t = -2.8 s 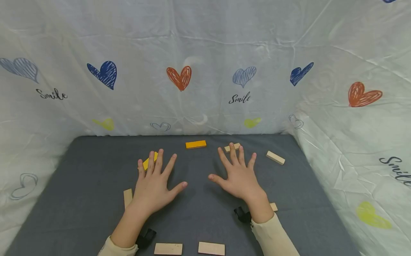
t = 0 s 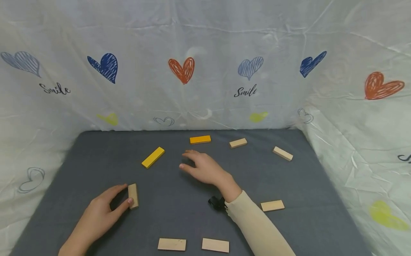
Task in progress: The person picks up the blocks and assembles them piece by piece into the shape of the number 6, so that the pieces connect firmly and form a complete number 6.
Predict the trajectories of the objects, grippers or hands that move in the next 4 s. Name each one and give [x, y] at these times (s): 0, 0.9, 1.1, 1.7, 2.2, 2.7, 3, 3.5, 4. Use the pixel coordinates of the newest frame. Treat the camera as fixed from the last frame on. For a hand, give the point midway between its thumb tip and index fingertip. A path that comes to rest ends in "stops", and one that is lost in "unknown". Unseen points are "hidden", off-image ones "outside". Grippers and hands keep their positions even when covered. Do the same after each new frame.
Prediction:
plain wooden block: [133, 196] [127, 193] [127, 193] [126, 190] [126, 189] [126, 189] [126, 189] [129, 188] [131, 188]
right hand: [180, 161] [161, 156] [158, 156] [151, 155] [147, 157] stops

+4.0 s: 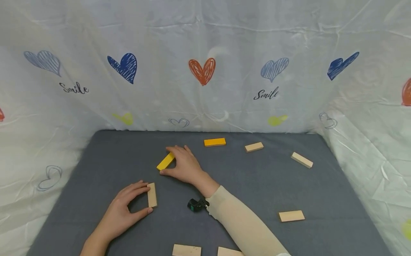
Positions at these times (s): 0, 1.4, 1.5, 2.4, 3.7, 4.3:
plain wooden block: [152, 195] [176, 180] [176, 180] [177, 179] hidden [177, 178]
yellow block: [167, 161] [184, 154] [184, 154] [184, 157] hidden [185, 157]
left hand: [151, 199] [174, 183] stops
right hand: [162, 160] [178, 152] stops

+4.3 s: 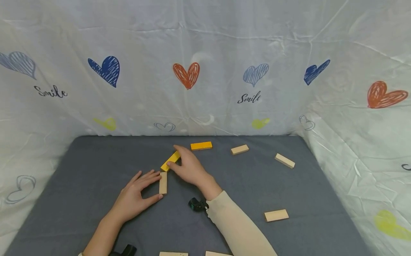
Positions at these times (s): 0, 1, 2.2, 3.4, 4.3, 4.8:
right hand: [169, 154] [191, 140] [206, 141] [205, 143] [201, 143] [198, 143]

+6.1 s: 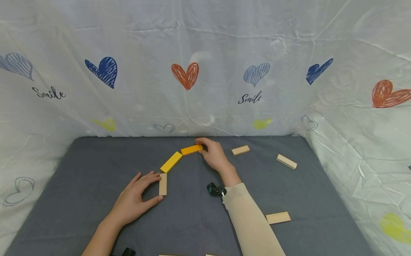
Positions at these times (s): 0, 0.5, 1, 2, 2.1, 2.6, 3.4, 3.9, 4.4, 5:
right hand: [196, 146] [197, 146] [196, 147] [209, 148] [211, 147] [222, 145] [230, 146] [232, 147] [235, 147] [239, 149]

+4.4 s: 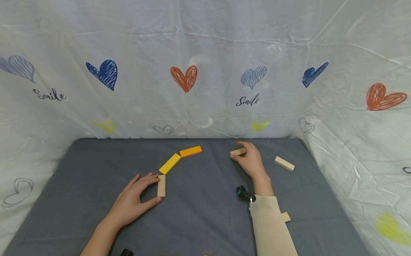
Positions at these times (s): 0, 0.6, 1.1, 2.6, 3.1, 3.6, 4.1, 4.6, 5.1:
plain wooden block: [238, 151] [239, 152] [238, 153] [227, 153] [222, 154] [218, 155] [214, 157] [210, 158] [206, 160]
right hand: [233, 148] [237, 150] [237, 151] [227, 151] [221, 153] [218, 154] [214, 156] [209, 157] [205, 159]

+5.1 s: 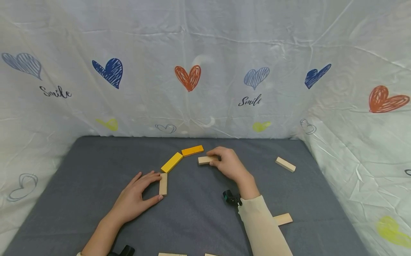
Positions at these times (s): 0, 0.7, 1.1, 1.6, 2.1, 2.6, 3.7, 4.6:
plain wooden block: [208, 159] [201, 163] [196, 165] [192, 168] [187, 173] [183, 175] [178, 179] [179, 179]
right hand: [206, 158] [199, 163] [194, 165] [190, 168] [185, 171] [182, 174] [176, 178] [176, 178]

